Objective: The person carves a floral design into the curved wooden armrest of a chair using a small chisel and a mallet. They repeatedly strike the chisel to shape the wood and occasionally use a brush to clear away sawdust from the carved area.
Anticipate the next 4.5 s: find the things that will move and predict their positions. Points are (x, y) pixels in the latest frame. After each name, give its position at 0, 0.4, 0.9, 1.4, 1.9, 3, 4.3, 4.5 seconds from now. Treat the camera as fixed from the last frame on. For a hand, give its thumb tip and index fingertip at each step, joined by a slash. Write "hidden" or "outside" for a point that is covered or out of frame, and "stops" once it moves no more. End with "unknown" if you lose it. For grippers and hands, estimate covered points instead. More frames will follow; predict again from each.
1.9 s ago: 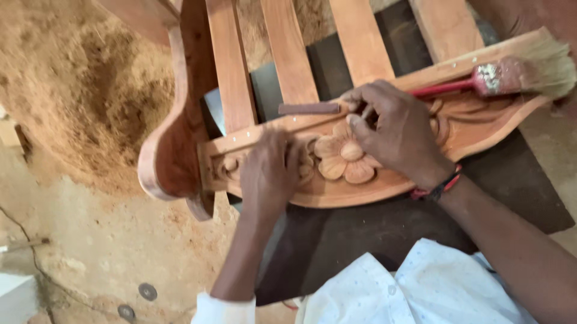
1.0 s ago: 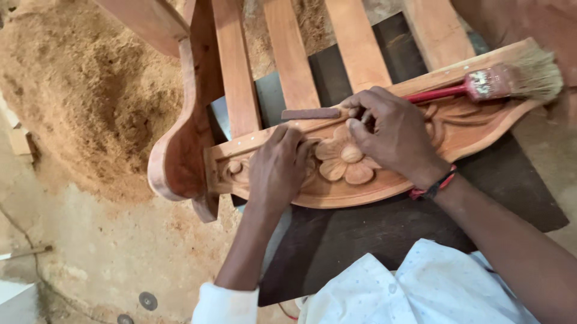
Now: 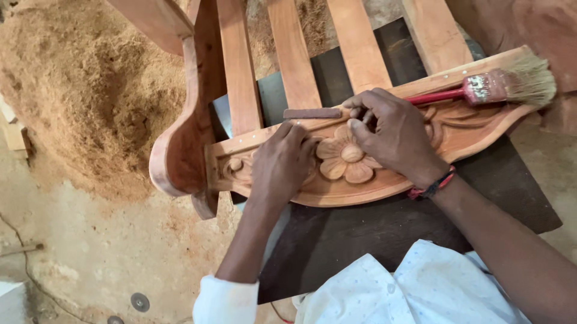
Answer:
left hand: (312, 142)/(305, 142) (300, 152)/(292, 140) (301, 143)/(296, 142) (310, 152)/(301, 149) (317, 151)/(308, 148) (320, 131)/(314, 127) (336, 153)/(330, 150) (334, 151)/(327, 150)
right hand: (352, 122)/(349, 109) (352, 122)/(349, 108) (353, 125)/(350, 112) (364, 120)/(361, 106) (360, 127)/(358, 114) (362, 125)/(358, 113) (362, 119)/(358, 108) (360, 119)/(356, 108)

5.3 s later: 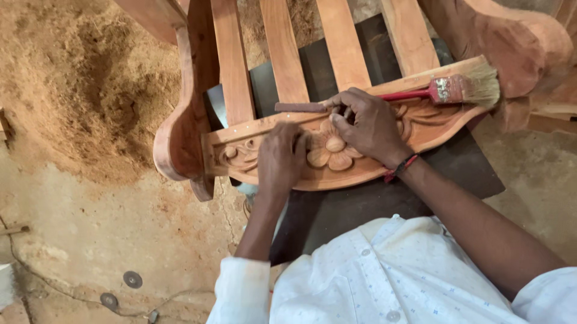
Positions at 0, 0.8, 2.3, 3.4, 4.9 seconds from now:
left hand: (304, 135)/(298, 132) (306, 154)/(301, 151) (306, 134)/(301, 134) (324, 148)/(319, 142) (315, 136)/(325, 142)
right hand: (333, 115)/(331, 106) (333, 112)/(330, 102) (333, 115)/(328, 103) (334, 112)/(329, 100) (330, 154)/(319, 138)

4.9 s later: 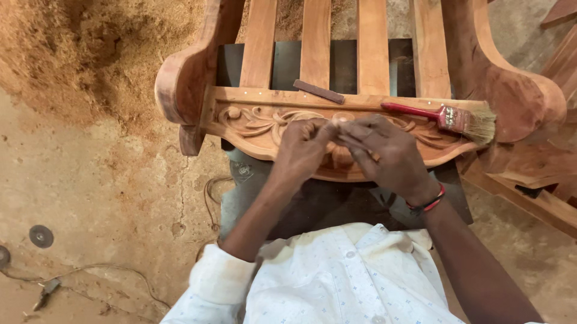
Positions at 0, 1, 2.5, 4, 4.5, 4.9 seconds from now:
small folded sandpaper piece: (332, 129) (247, 86) (250, 89) (256, 87) stops
left hand: (334, 125)/(339, 136) (253, 84)/(249, 80) (254, 82)/(248, 79) (258, 85)/(253, 84) stops
right hand: (348, 143)/(344, 124) (324, 158)/(319, 140) (325, 166)/(321, 150) (329, 158)/(323, 135) (327, 148)/(327, 128) (334, 146)/(331, 129)

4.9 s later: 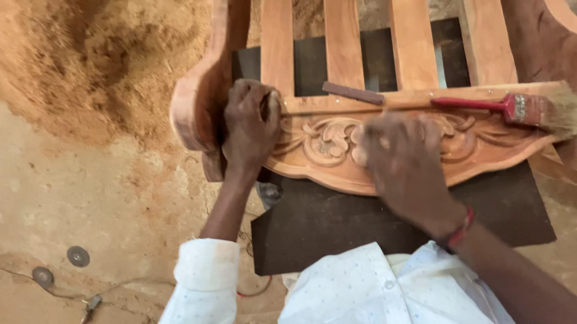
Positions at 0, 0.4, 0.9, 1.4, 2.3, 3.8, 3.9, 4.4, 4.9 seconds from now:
red-handled paintbrush: (516, 109) (516, 109) (516, 109) (494, 92) (264, 124) (264, 126) (260, 107) (264, 110) (288, 117)
brown sandpaper strip: (353, 94) (353, 94) (353, 94) (362, 103) hidden hidden hidden hidden hidden
small folded sandpaper piece: (273, 97) (295, 99) (326, 101) (272, 85) (164, 53) (172, 61) (173, 53) (177, 62) (177, 58)
left hand: (273, 96)/(268, 95) (282, 92)/(278, 91) (327, 103)/(339, 96) (360, 113)/(351, 97) (173, 53)/(170, 31) (176, 62)/(168, 32) (177, 61)/(170, 32) (179, 64)/(172, 37) (183, 65)/(177, 37)
right hand: (367, 159)/(361, 141) (361, 107)/(355, 90) (406, 123)/(402, 97) (486, 100)/(492, 89) (267, 143)/(270, 134) (269, 150)/(268, 142) (259, 129)/(261, 123) (266, 129)/(271, 124) (292, 143)/(293, 137)

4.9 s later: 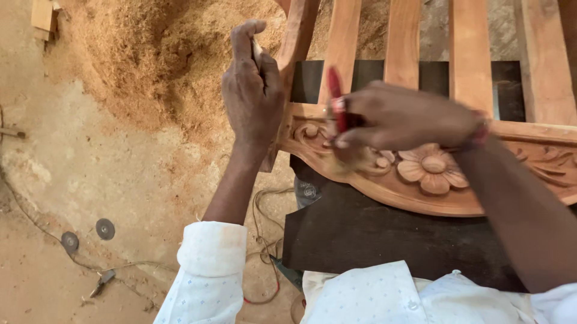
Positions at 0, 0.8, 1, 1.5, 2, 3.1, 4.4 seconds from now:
red-handled paintbrush: (342, 119) (326, 116) (365, 124) (375, 110) (341, 99) (355, 147) (376, 99)
small folded sandpaper piece: (256, 50) (260, 52) (259, 56) (265, 53) (257, 60) (260, 54) (272, 63)
right hand: (341, 145)/(343, 139) (315, 134)/(321, 129) (367, 146)/(362, 144) (362, 127)/(362, 123) (333, 118)/(345, 122) (360, 167)/(373, 169) (360, 103)/(358, 104)

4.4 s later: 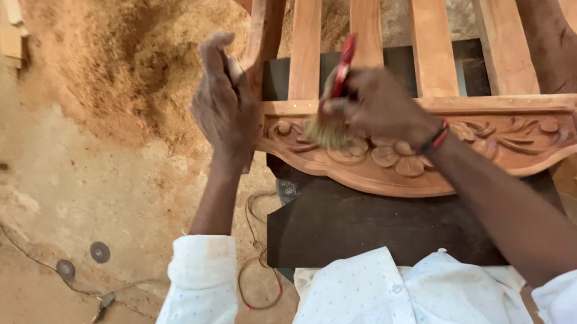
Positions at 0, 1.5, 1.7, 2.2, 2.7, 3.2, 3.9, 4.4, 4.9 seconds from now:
red-handled paintbrush: (336, 92) (324, 165) (383, 128) (334, 139) (383, 103) (382, 82) (335, 95) (370, 124) (363, 163)
small folded sandpaper piece: (234, 68) (278, 98) (275, 96) (275, 96) (275, 96) (275, 93) (266, 107) (268, 103) (268, 102)
left hand: (229, 59)/(229, 39) (278, 98)/(280, 74) (278, 99)/(277, 73) (275, 101)/(278, 74) (277, 100)/(277, 75) (277, 99)/(278, 73) (269, 97)/(267, 78) (272, 94)/(269, 73) (271, 96)/(269, 73)
right hand: (327, 97)/(326, 98) (322, 171)/(320, 166) (369, 156)/(370, 156) (335, 146)/(339, 141) (371, 123)/(369, 113) (374, 105)/(376, 98) (328, 104)/(329, 107) (368, 124)/(365, 129) (370, 169)/(370, 156)

